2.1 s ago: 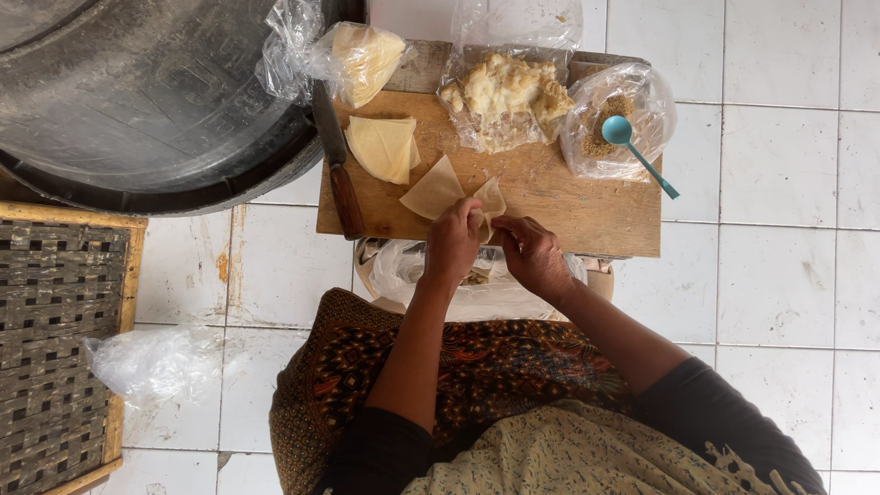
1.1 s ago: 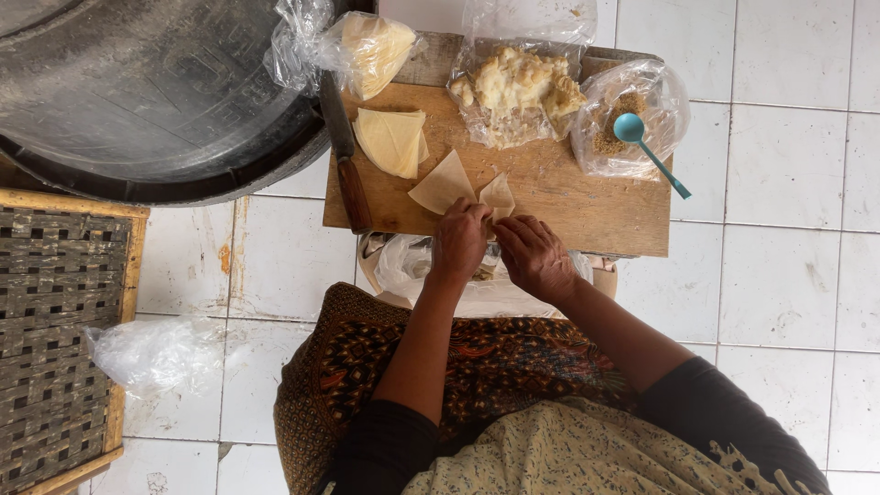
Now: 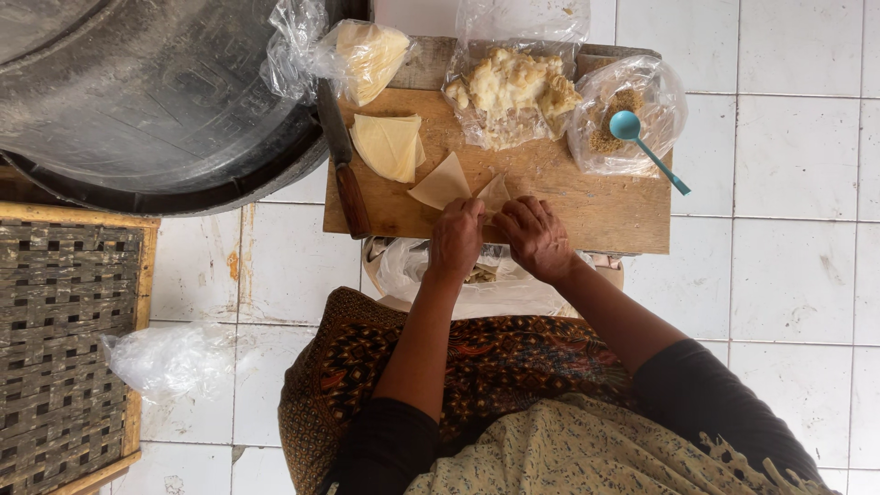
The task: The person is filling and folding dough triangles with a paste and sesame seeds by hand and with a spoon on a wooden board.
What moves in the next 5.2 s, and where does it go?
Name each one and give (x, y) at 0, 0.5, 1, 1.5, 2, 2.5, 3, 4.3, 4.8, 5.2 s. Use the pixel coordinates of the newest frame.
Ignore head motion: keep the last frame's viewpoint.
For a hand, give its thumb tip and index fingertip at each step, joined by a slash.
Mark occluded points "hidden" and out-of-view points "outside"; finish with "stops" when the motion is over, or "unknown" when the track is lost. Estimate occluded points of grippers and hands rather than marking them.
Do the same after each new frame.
thin dough triangle: (492, 199) (491, 201) (503, 219) (498, 217) (499, 216) (501, 217) (502, 215) (497, 203) hidden hidden
thin dough triangle: (441, 184) (441, 184) (441, 184) (441, 184) (462, 202) (460, 200) (460, 200) (471, 203) (471, 204) (498, 194)
left hand: (480, 215)/(480, 211) (477, 221)/(476, 217) (494, 234)/(489, 233) (486, 226)/(485, 227) (431, 203)/(421, 195) (499, 234)/(490, 232) (492, 230)/(492, 225) (459, 203)/(455, 188) (446, 204)/(440, 202) (486, 202)/(482, 192)
right hand: (504, 224)/(499, 213) (503, 227)/(499, 213) (512, 237)/(516, 236) (514, 243)/(510, 232) (521, 240)/(508, 226) (508, 231)/(509, 228) (518, 234)/(514, 226) (498, 213)/(508, 190) (524, 170)/(517, 164) (520, 148)/(499, 114)

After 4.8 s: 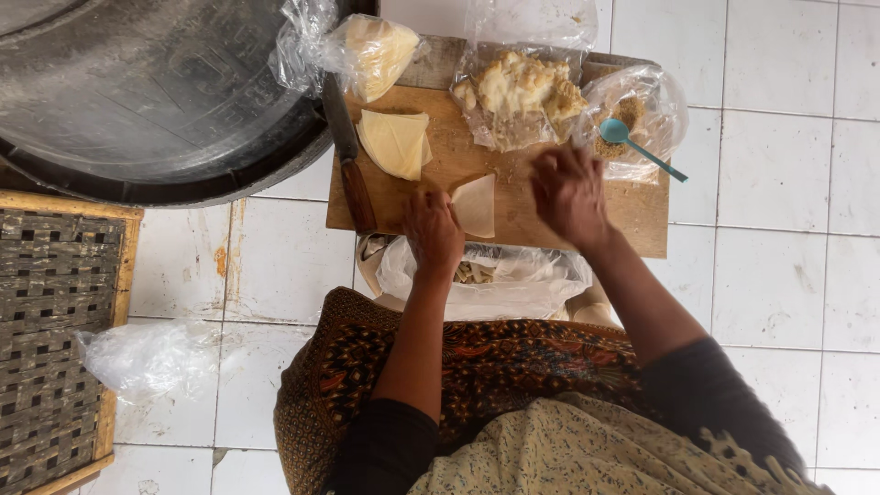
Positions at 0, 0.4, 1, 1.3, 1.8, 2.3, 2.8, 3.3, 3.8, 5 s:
teal plastic spoon: (637, 147) (637, 147) (637, 147) (637, 147) (637, 147) (634, 133) (636, 149) (571, 175) (516, 211) (647, 130)
thin dough triangle: (476, 205) (504, 195) (487, 200) (484, 203) (489, 196) stops
left hand: (451, 204)/(445, 202) (493, 203)/(490, 193) (465, 207)/(465, 195) (464, 208)/(464, 198) (466, 209)/(467, 199) (471, 210)/(470, 197) (469, 213)/(471, 199) (464, 210)/(463, 199) (460, 205)/(461, 199) (481, 212)/(473, 197)
right hand: (531, 173)/(524, 166) (525, 151)/(506, 117) (517, 199)/(489, 167) (516, 212)/(489, 176) (521, 229)/(484, 202) (659, 159)/(659, 163) (661, 172)/(660, 169) (616, 198)/(609, 194) (555, 224)/(549, 212) (517, 208)/(526, 203)

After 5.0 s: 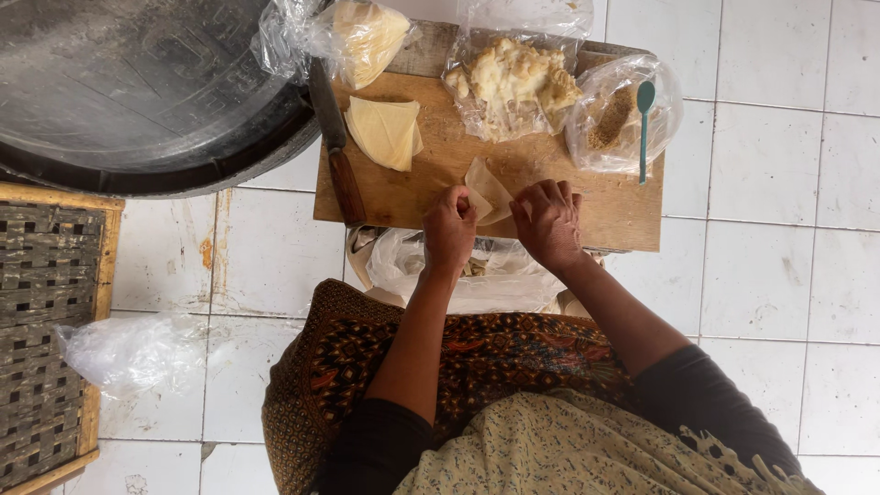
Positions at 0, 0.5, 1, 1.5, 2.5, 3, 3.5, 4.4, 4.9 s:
thin dough triangle: (485, 194) (482, 195) (484, 190) (486, 189) (487, 192) (485, 188) (485, 190) (473, 172) (492, 179)
left hand: (475, 207)/(468, 192) (477, 211)/(478, 206) (473, 209)/(482, 197) (476, 218)/(483, 205) (473, 213)/(477, 210) (482, 214)/(481, 205) (476, 206)/(479, 191) (462, 205)/(470, 172) (462, 198)/(466, 179)
right hand: (513, 205)/(521, 199) (503, 210)/(495, 198) (504, 229)/(492, 205) (500, 202)/(499, 200) (496, 204)/(498, 199) (496, 215)/(495, 202) (497, 218)/(493, 199) (479, 190)/(485, 147) (498, 186)/(497, 176)

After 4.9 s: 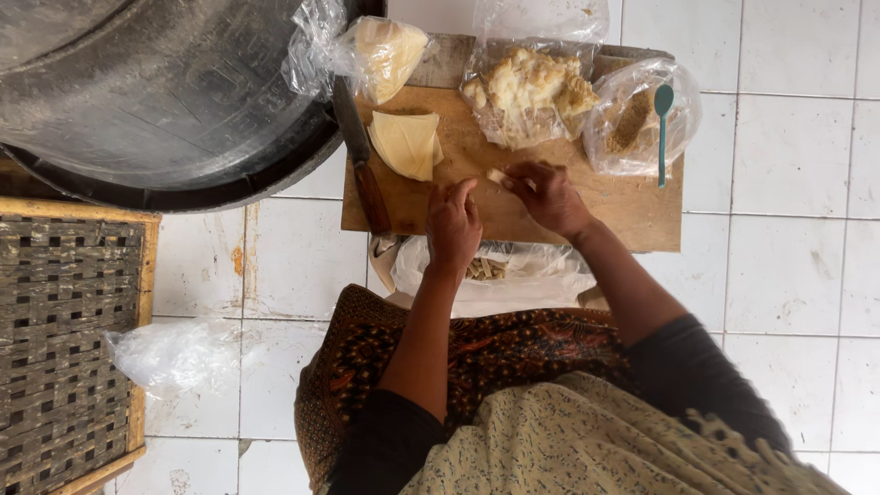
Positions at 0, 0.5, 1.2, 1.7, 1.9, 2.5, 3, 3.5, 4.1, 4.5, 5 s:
thin dough triangle: hidden hidden hidden (357, 147) (368, 142) (464, 216) (478, 210) (477, 211) (478, 204) (470, 207) (469, 211)
left hand: (469, 198)/(473, 179) (479, 273)/(482, 245) (500, 277)/(496, 276) (442, 258)/(430, 238) (445, 247)/(431, 235) (476, 236)/(467, 229) (493, 239)/(491, 220) (493, 238)/(489, 216) (494, 236)/(492, 214) (486, 241)/(488, 215) (485, 241)/(482, 214)
right hand: (505, 184)/(504, 174) (523, 268)/(519, 263) (517, 300)/(516, 294) (398, 159)/(398, 142) (420, 133)/(420, 130) (534, 217)/(519, 210) (531, 145)/(494, 116) (548, 139)/(516, 137) (542, 197)/(504, 182) (525, 211)/(511, 192) (519, 190)/(504, 173)

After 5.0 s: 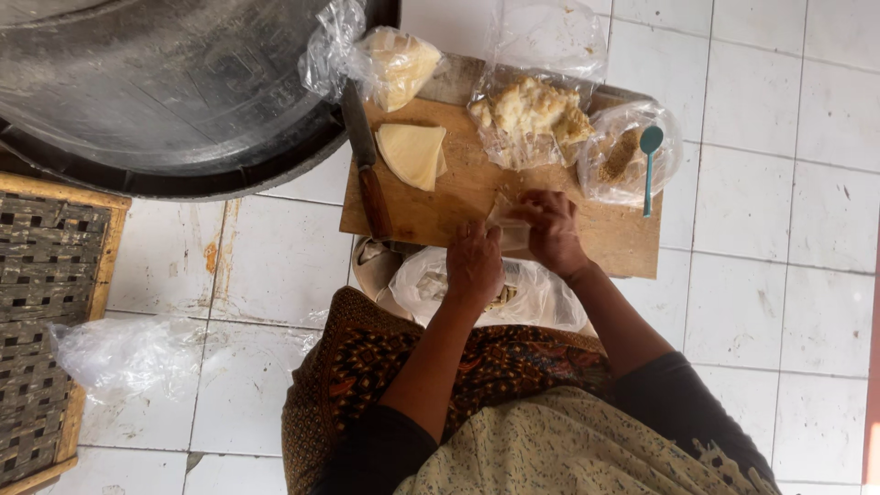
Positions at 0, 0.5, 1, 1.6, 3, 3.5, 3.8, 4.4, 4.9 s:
thin dough triangle: (506, 221) (506, 223) (506, 225) (522, 231) stops
thin dough triangle: hidden (407, 142) (502, 163) (554, 224) (606, 230) (575, 234) (575, 234) (577, 229) (565, 247)
left hand: (491, 258)/(491, 232) (494, 267)/(493, 260) (506, 260)/(500, 236) (526, 243)/(520, 241) (479, 211)/(481, 209) (465, 206)/(468, 215) (470, 201)/(464, 210) (463, 200)/(453, 205) (471, 202)/(462, 205)
right hand: (528, 213)/(519, 195) (413, 166)/(405, 148) (532, 139)/(529, 116) (575, 243)/(581, 220) (640, 229)/(638, 209) (555, 263)/(544, 236) (604, 233)/(591, 216) (580, 230)/(579, 223) (605, 261)/(584, 239)

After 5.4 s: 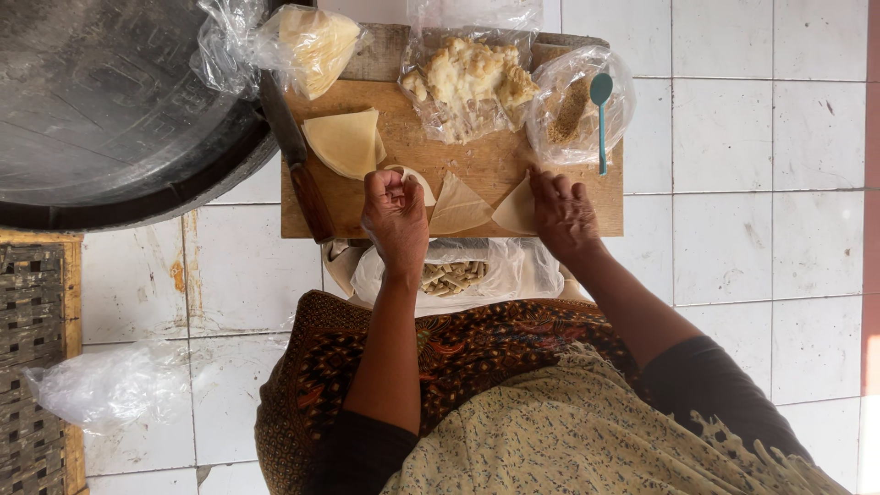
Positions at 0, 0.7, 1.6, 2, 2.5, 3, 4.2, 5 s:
thin dough triangle: (518, 208) (526, 191) (524, 206) stops
thin dough triangle: (417, 183) (423, 184) (446, 222) (510, 263) (470, 227) (421, 184) (392, 198) (401, 195)
left hand: (414, 177)/(403, 180) (419, 183)/(413, 188) (430, 188)/(421, 187) (496, 266)/(506, 219) (495, 255)/(499, 216) (419, 183)/(422, 163) (368, 206)/(361, 196) (372, 205)/(365, 192)
right hand: (554, 207)/(536, 165) (560, 197)/(548, 165) (546, 194)/(545, 188) (545, 206)/(518, 175) (564, 208)/(548, 173) (577, 191)/(562, 164) (429, 191)/(386, 152) (443, 193)/(410, 199)

